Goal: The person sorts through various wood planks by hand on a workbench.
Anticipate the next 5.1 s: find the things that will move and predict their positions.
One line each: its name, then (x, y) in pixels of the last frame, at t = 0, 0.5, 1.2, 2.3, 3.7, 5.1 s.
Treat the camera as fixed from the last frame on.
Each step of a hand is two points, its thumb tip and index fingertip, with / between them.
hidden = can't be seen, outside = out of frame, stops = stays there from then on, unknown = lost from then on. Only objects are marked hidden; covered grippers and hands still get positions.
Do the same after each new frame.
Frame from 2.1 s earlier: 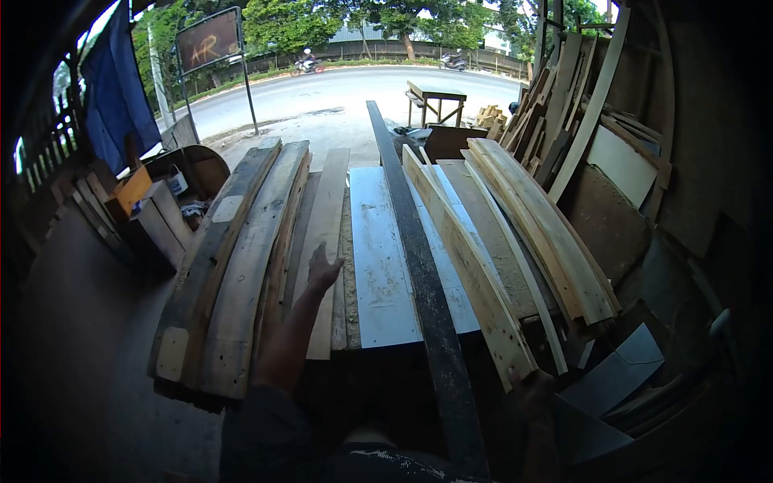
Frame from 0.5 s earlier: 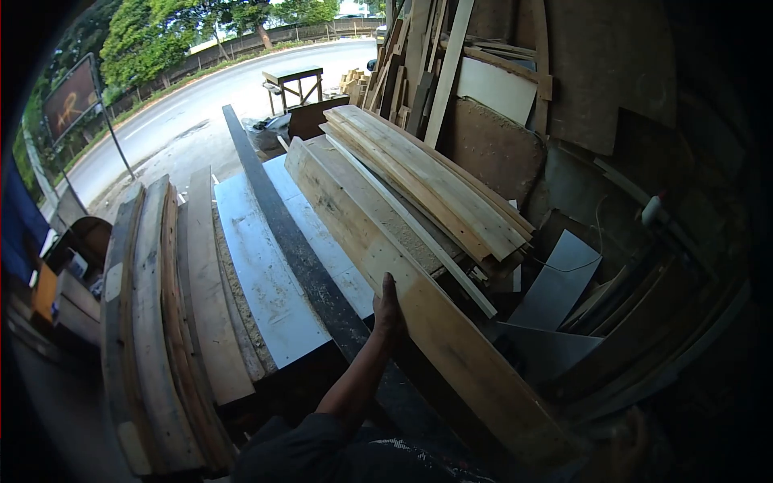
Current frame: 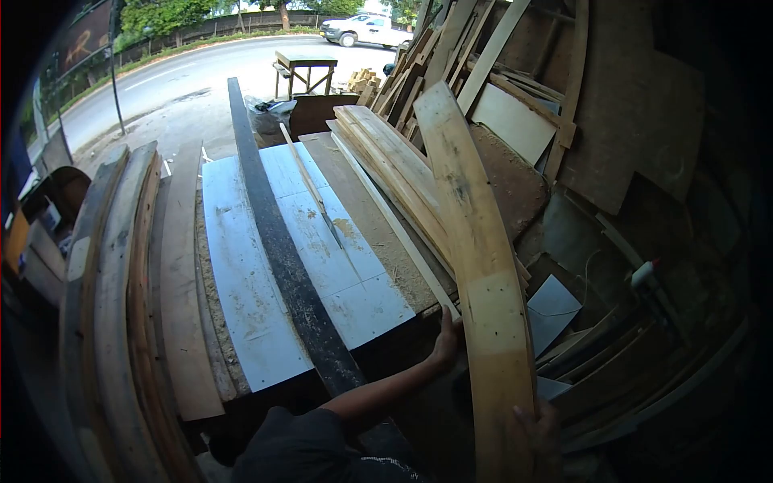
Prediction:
wide pale wooden plank: (493, 296) (506, 345) (511, 350) (513, 375) (474, 441) (471, 430)
thin pale wooden strip: (396, 223) (397, 231) (383, 244) (335, 282) (337, 313) (348, 334)
left hand: (443, 301)/(467, 310) (433, 272)/(414, 266) (404, 264)/(397, 270) (368, 327)/(354, 324) (370, 352)/(348, 341) (378, 380)/(358, 356)
right hand: (516, 410)/(519, 400) (522, 438)/(532, 429) (521, 441)/(530, 433) (524, 444)/(528, 441) outside (515, 462)/(520, 469)

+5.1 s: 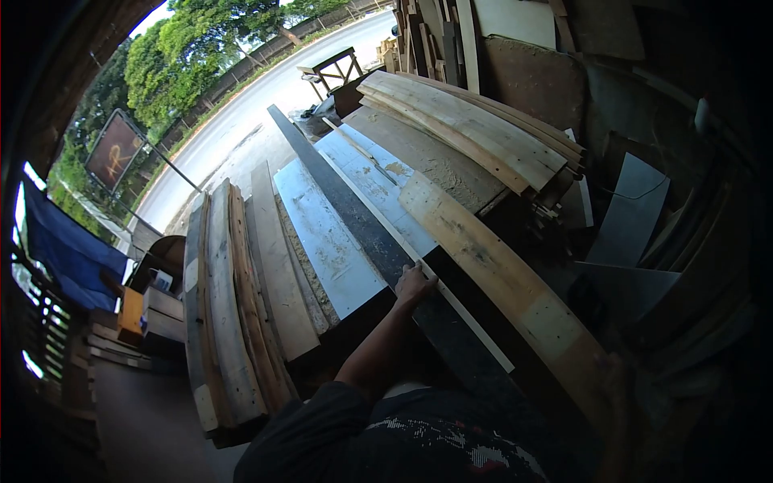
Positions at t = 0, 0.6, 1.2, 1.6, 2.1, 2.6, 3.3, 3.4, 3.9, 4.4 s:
wide pale wooden plank: (543, 320) (548, 328) (547, 359) (539, 330) (519, 329) (513, 321) (495, 304) (492, 299) (474, 283) (461, 267)
thin pale wooden strip: (402, 244) (403, 248) (417, 262) (409, 254) (407, 247) (406, 245) (402, 241) (400, 238) (394, 234) (388, 230)
left hand: (436, 278)/(418, 262) (430, 278)/(416, 260) (419, 278)/(416, 260) (418, 279)/(416, 261) (422, 278)/(417, 260) stops
right hand: (597, 357)/(607, 369) (600, 373)/(608, 387) (612, 402)/(614, 411) (599, 363)/(603, 376) (570, 361)/(575, 373) (563, 352)/(567, 363) (546, 332)/(553, 346) (543, 328)/(549, 343) (523, 308)/(532, 323) (509, 293)/(519, 309)

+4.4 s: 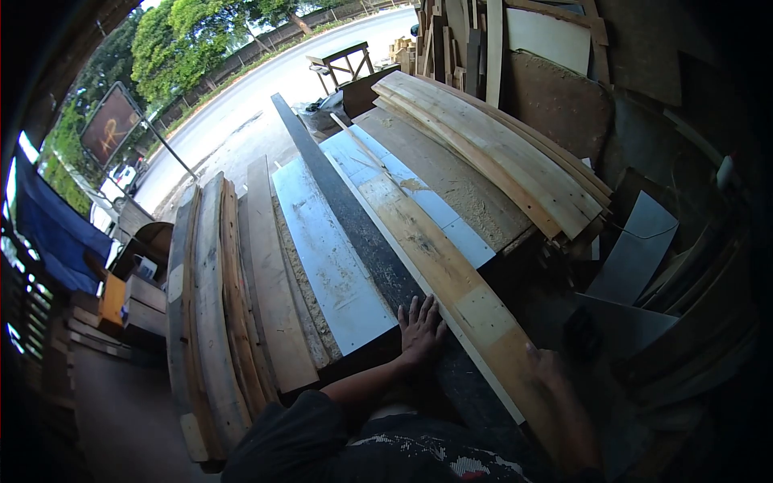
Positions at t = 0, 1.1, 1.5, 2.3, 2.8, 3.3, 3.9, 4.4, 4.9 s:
wide pale wooden plank: (481, 312) (453, 277) (442, 263) (447, 270) (447, 270) (434, 253) (417, 232) (409, 225) (425, 242)
thin pale wooden strip: (408, 267) (403, 259) (401, 256) (422, 280) (425, 283) (420, 277) (412, 270) (410, 267) (425, 285)
right hand: (530, 346)/(535, 359) (499, 305)/(508, 322) (488, 290)/(497, 309) (512, 297)/(518, 305) (536, 360)/(546, 369) (522, 342)/(534, 354) (505, 319)/(517, 333) (491, 300)/(504, 317) (490, 299)/(504, 302)

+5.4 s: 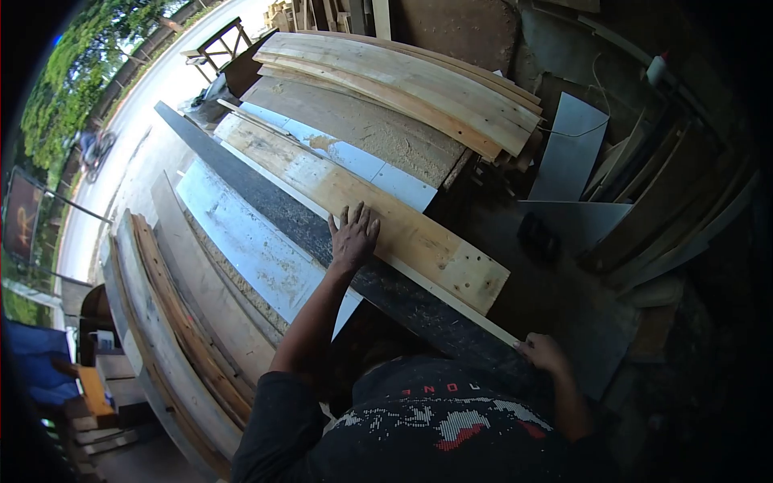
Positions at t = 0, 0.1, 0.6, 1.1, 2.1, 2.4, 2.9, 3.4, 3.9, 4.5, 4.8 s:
wide pale wooden plank: (344, 193) (340, 190) (325, 184) (317, 181) (305, 173) (302, 169) (294, 165) (287, 161) (281, 156) (274, 154) (269, 153)
thin pale wooden strip: (353, 234) (344, 228) (311, 208) (300, 199) (290, 192) (286, 188) (279, 184) (274, 180) (268, 176) (261, 174) (258, 171)
left hand: (377, 224)/(368, 210) (373, 222)/(368, 210) (365, 222)/(362, 210) (339, 207)/(336, 193) (324, 202)/(323, 186) (320, 199)/(319, 183) (312, 192)/(310, 177) (306, 187)/(304, 174) (299, 182)/(297, 170) (292, 177)/(290, 166) (288, 174)/(286, 164)
right hand: (516, 343)/(528, 352) (511, 338)/(523, 348) (481, 313)/(485, 324) (474, 303)/(486, 308) (464, 294)/(473, 298) (455, 289)/(467, 294) (441, 281)/(455, 285) (429, 275)/(442, 277) (416, 267)/(432, 270) (400, 257)/(417, 259) (391, 252)/(408, 255)

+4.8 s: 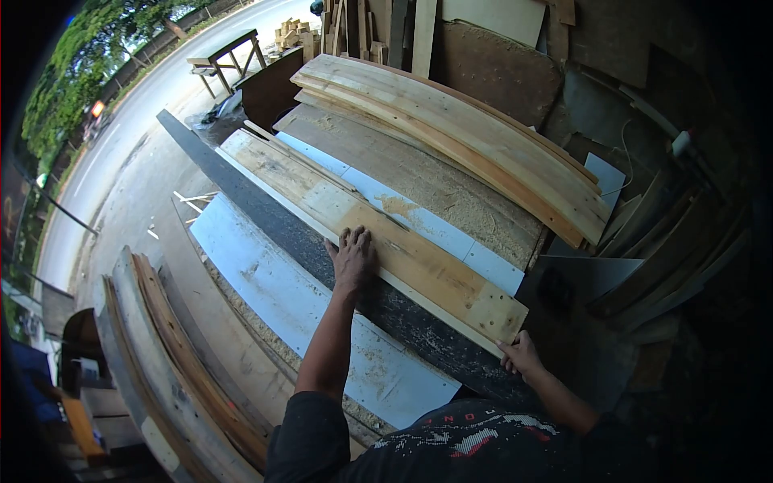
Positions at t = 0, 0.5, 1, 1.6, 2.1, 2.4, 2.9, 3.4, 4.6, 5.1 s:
wide pale wooden plank: (350, 217) (341, 210) (337, 203) (357, 212) (352, 206) (344, 203) (334, 197) (324, 192) (305, 182) (297, 177)
thin pale wooden strip: (333, 239) (323, 233) (319, 227) (340, 233) (340, 226) (327, 224) (319, 215) (309, 208) (287, 200) (281, 195)
left hand: (372, 247)/(366, 232) (361, 238)/(355, 225) (351, 229)/(345, 218) (367, 225)/(349, 212) unknown
right hand: (499, 342)/(511, 343) (486, 335)/(501, 336) (475, 328)/(490, 329) (480, 333)/(487, 329) (468, 330)/(477, 322) (461, 325)/(470, 317) (448, 316)/(459, 307) (435, 307)/(446, 299) (407, 286)/(419, 280) (395, 278)/(407, 271)

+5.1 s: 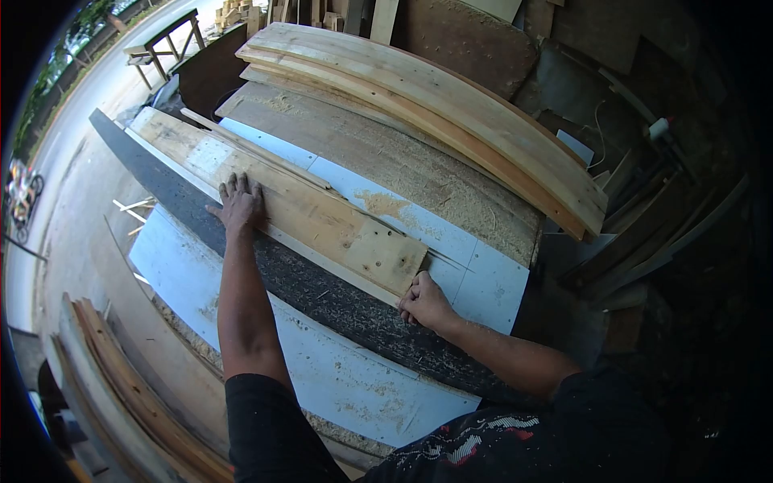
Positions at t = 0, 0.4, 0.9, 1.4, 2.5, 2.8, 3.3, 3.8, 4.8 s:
wide pale wooden plank: (254, 179) (248, 176) (243, 173) (234, 175) (318, 204) (422, 285) (530, 283) (604, 278) (628, 267)
thin pale wooden strip: (236, 208) (231, 205) (229, 201) (220, 203) (227, 221) (266, 275) (341, 355) (332, 352) (332, 352)
left hand: (254, 184)/(240, 174) (249, 181)/(234, 171) (240, 175)/(229, 168) (241, 171)/(223, 166) (270, 246)/(259, 235) (347, 329)/(316, 310) (439, 402)/(396, 400) (609, 310)/(593, 299) (675, 335)/(672, 330)
right hand: (399, 299)/(412, 290) (390, 294)/(403, 285) (380, 289)/(393, 280) (370, 280)/(377, 276) (506, 295)/(489, 268) (566, 370)/(565, 339) (655, 350)/(658, 324) (677, 327)/(677, 302) (698, 304)/(703, 287)

